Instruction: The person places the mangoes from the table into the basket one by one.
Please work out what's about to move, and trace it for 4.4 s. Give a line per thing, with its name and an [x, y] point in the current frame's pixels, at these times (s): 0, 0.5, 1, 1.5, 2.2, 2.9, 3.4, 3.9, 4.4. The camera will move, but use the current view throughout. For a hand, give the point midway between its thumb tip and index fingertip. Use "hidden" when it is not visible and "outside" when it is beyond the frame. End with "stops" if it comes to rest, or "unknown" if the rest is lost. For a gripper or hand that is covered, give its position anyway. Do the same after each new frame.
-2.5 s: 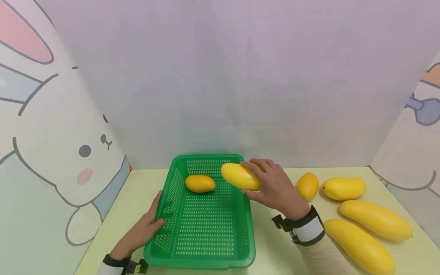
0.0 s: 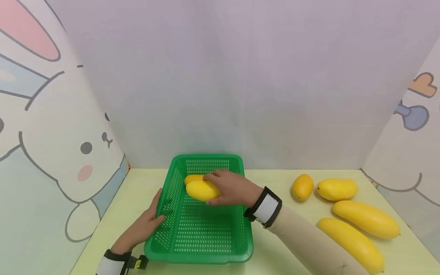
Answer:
medium yellow mango: [206, 191] [202, 192] [200, 195] [199, 200] [199, 204] [200, 203] [200, 202] stops
right hand: [208, 191] [203, 192] [199, 194] [200, 200] [198, 205] [199, 203] [199, 202] stops

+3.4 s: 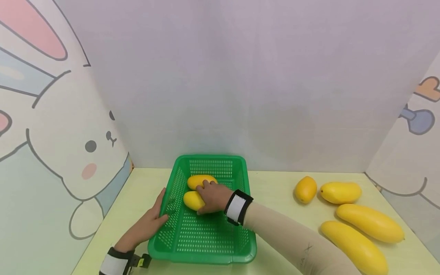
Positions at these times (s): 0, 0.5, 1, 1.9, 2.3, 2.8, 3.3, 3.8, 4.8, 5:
right hand: [201, 202] [201, 201] [200, 200] [198, 199] [198, 199] [198, 198] [201, 195] [203, 191] [221, 184] [226, 185]

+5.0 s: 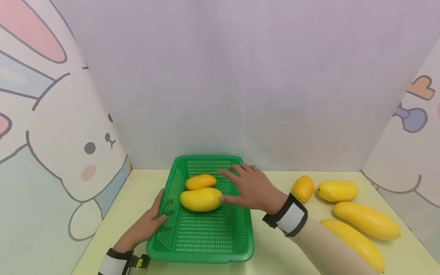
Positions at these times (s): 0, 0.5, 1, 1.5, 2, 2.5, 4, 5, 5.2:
right hand: [224, 184] [234, 186] [247, 189] [256, 190] [274, 196] [297, 207] [318, 229] [321, 232] [321, 233]

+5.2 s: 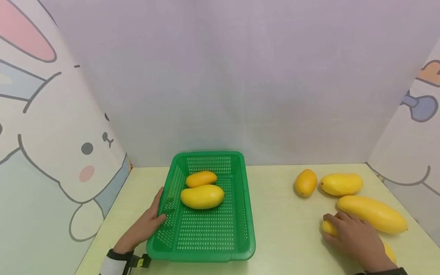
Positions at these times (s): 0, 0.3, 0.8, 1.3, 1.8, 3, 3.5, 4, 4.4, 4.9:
large long yellow mango: [360, 241] [359, 241] [353, 232] [335, 214] [323, 204] [301, 196] [295, 195] [290, 193] [284, 192] [273, 193]
right hand: [325, 228] [325, 229] [319, 218] [303, 202] [291, 195] [273, 189] [268, 187] [262, 186] [257, 186] [246, 188]

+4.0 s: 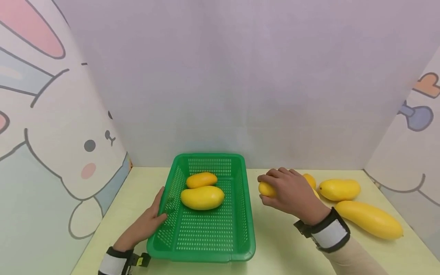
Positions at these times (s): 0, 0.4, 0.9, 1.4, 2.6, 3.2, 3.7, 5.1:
large long yellow mango: [291, 194] [285, 193] [275, 194] [262, 195] [235, 202] [224, 205] [215, 209] [205, 218]
right hand: [263, 188] [257, 188] [247, 189] [236, 191] [207, 200] [198, 205] [192, 212] [185, 221]

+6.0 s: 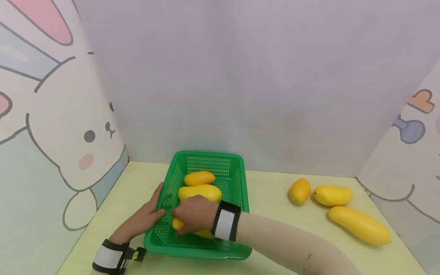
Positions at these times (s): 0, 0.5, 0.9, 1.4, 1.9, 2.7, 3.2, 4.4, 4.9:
right hand: [181, 227] [181, 230] [181, 234] [180, 236] [178, 233] [178, 232] [179, 230] [188, 215] [197, 206]

